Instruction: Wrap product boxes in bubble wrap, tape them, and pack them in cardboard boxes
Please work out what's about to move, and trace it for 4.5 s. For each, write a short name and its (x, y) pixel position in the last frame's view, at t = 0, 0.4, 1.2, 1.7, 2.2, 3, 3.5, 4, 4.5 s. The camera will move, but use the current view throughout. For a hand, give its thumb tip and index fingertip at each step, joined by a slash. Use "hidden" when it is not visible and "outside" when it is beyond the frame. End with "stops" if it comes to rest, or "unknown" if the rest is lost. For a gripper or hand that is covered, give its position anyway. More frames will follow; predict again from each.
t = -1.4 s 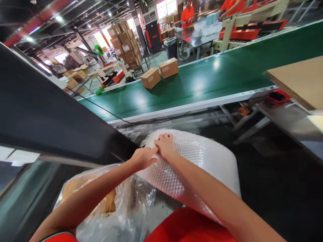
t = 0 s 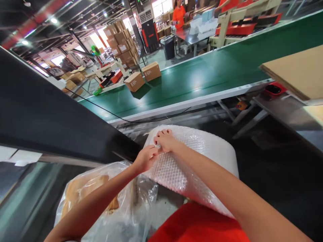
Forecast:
bubble wrap roll: (193, 168) (192, 167) (192, 167) (193, 168) (193, 170) (193, 168) (191, 170) (178, 169) (152, 165)
left hand: (156, 155)/(153, 159) (156, 160)/(151, 165) (165, 160)/(161, 164) (164, 162)/(162, 166) (168, 163)/(165, 167) (170, 167)/(169, 170) (174, 174)/(175, 169) (68, 144)/(73, 142) (24, 89)/(34, 87)
right hand: (157, 151)/(156, 144) (156, 152)/(157, 145) (160, 147)/(157, 145) (158, 146)/(158, 145) (159, 146)/(157, 145) (157, 150)/(158, 145) (154, 153)/(157, 146) (171, 153)/(171, 147) (134, 158)/(142, 131)

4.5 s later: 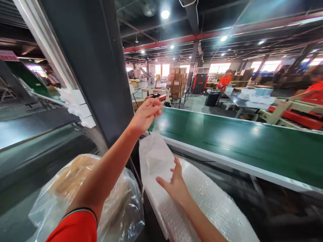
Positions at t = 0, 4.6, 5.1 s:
bubble wrap roll: (189, 198) (200, 218) outside
right hand: (159, 177)/(175, 158) outside outside

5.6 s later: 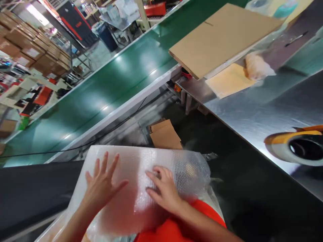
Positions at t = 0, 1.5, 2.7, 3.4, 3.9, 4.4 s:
bubble wrap roll: (139, 188) (155, 225) outside outside outside (252, 235)
left hand: (122, 177)/(114, 155) (127, 178)/(127, 158) outside outside unknown
right hand: (151, 190)/(147, 173) outside outside unknown

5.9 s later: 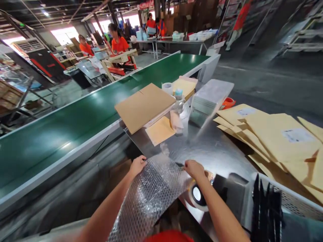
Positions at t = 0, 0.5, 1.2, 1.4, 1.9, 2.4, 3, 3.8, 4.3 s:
bubble wrap roll: (149, 195) (150, 201) (147, 203) (148, 201) (146, 199) (141, 196) stops
black utility knife: hidden hidden hidden hidden hidden hidden (199, 175) (158, 159) (161, 161)
left hand: (145, 162)/(146, 160) (148, 169)/(147, 173) (149, 168)/(149, 172) (148, 169)/(148, 172) (147, 164)/(145, 168) (142, 162)/(140, 166) (145, 164)/(156, 159) (150, 163)/(154, 158) (147, 162)/(148, 155)
right hand: (185, 166)/(187, 167) (177, 174)/(178, 167) (165, 174)/(166, 168) (171, 173)/(168, 171) (176, 148)/(177, 141) unknown

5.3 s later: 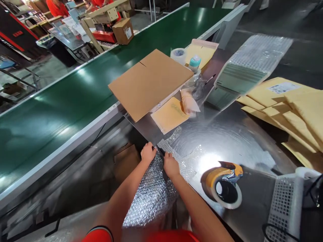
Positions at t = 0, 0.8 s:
black utility knife: (162, 153) (206, 203)
left hand: (155, 149)/(155, 146) (154, 149)/(162, 144)
right hand: (166, 158)/(165, 155) (217, 221)/(211, 209)

